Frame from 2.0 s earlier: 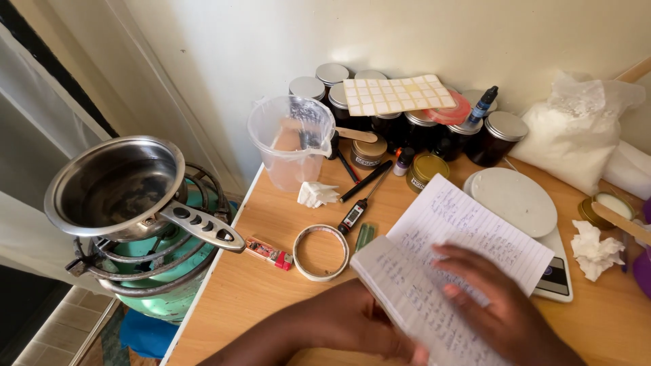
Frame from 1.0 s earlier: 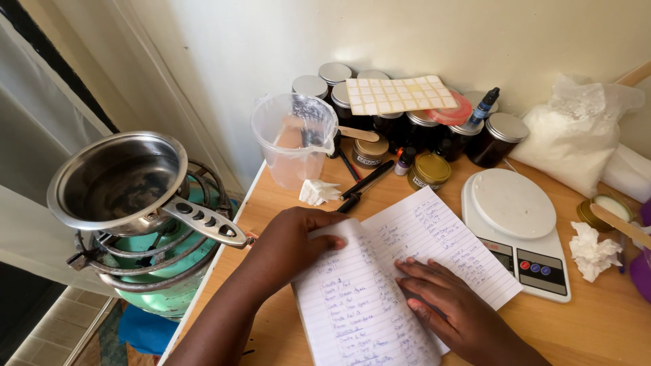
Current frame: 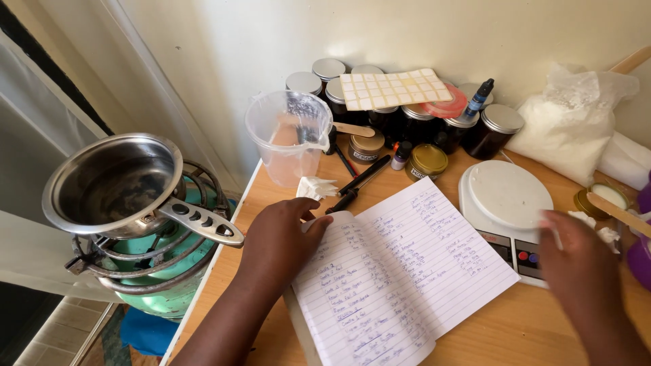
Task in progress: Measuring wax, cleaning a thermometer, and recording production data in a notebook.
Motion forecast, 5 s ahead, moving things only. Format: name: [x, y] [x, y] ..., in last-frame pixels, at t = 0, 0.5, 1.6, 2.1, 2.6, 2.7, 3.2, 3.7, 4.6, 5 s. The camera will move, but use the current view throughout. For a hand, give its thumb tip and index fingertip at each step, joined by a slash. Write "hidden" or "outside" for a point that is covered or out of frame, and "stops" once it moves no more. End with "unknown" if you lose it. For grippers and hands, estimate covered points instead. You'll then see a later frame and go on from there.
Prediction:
blue ballpoint pen: hidden hidden [558, 241] [491, 263] [562, 280] [521, 287] [526, 277] [539, 303] [481, 260] [481, 262]
crumpled white tissue: [584, 220] [590, 224] [569, 209] stops
crumpled white tissue: [609, 239] [603, 238] [585, 243] stops
left hand: [329, 218]/[318, 205] [359, 234]/[351, 224] [370, 251]/[367, 231] [409, 340]/[419, 314] [408, 364]/[407, 316] [404, 365]/[413, 312] outside/[418, 313] outside/[418, 304] stops
right hand: [539, 233]/[540, 216] [576, 223]/[607, 240] [558, 244]/[561, 258] [443, 262]/[438, 271] [486, 242]/[479, 241] [500, 236]/[493, 227] [499, 242]/[491, 254] [506, 238]/[497, 214] [419, 269]/[435, 284] [417, 271]/[434, 286]

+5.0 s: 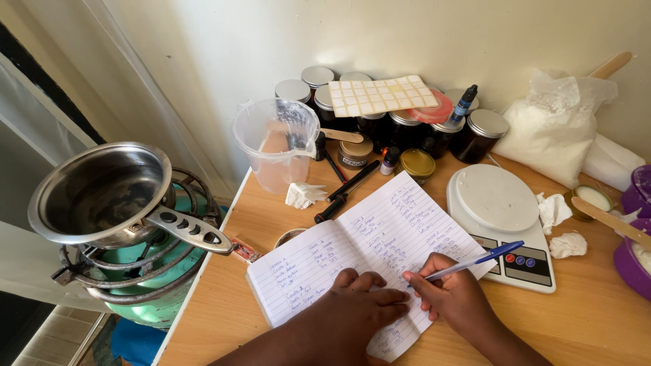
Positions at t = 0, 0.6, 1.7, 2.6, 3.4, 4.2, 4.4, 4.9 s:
blue ballpoint pen: [466, 264] [465, 263] [469, 259] [473, 256] [476, 256] [467, 266] [478, 259] [467, 265]
right hand: [406, 274]/[422, 289] [408, 271]/[424, 287] [411, 268]/[426, 284] [415, 265]/[431, 280] [417, 263]/[432, 279] [408, 273]/[425, 289] [418, 266]/[432, 282] [407, 276]/[422, 292]

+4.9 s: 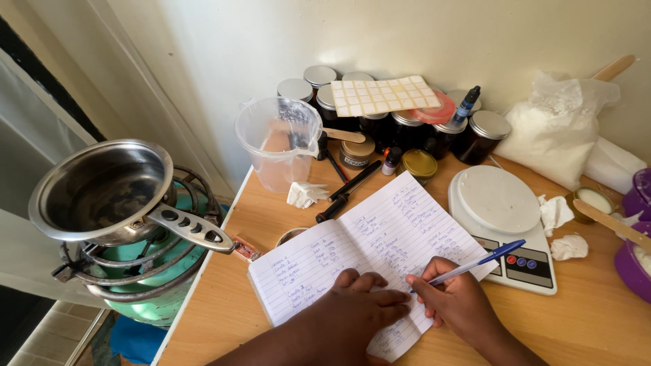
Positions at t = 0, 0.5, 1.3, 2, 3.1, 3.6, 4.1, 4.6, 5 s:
blue ballpoint pen: [468, 266] [466, 265] [469, 264] [471, 263] [478, 258] [475, 259] [477, 259] stops
right hand: [408, 277]/[423, 293] [407, 278]/[424, 293] [411, 276]/[426, 292] [412, 275]/[428, 291] [418, 267]/[433, 283] [418, 269]/[433, 283] [419, 267]/[434, 284] [421, 266]/[436, 282] [422, 265]/[438, 281]

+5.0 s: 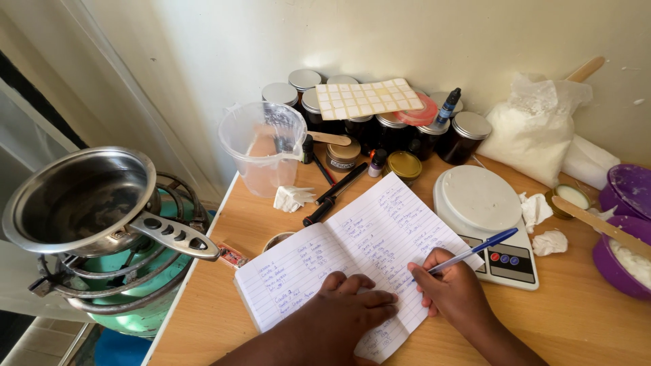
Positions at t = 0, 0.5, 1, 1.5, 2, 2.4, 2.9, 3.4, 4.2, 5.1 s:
blue ballpoint pen: [465, 255] [467, 256] [469, 257] [471, 257] [473, 258] [474, 259] [492, 261] [456, 266] stops
right hand: [409, 266]/[424, 281] [412, 265]/[427, 280] [413, 264]/[429, 279] [414, 263]/[429, 279] [415, 262]/[430, 280] [416, 262]/[429, 278] [421, 263]/[434, 278] [398, 281]/[411, 290] [399, 281]/[412, 290] [400, 277]/[415, 290]

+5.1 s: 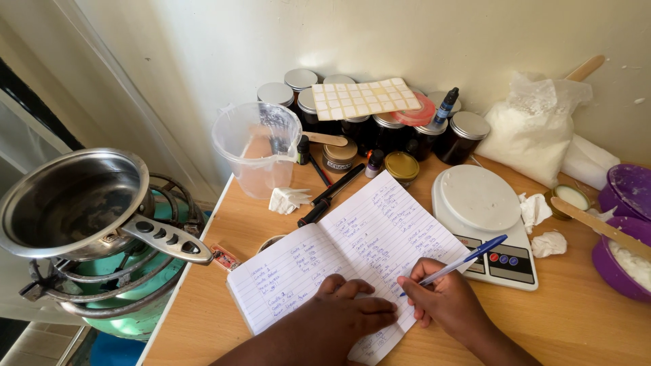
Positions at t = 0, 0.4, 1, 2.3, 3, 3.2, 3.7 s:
blue ballpoint pen: [454, 266] [453, 267] [457, 266] [466, 261] stops
right hand: [398, 280]/[412, 293] [398, 279]/[413, 293] [401, 277]/[416, 294] [406, 271]/[421, 287] stops

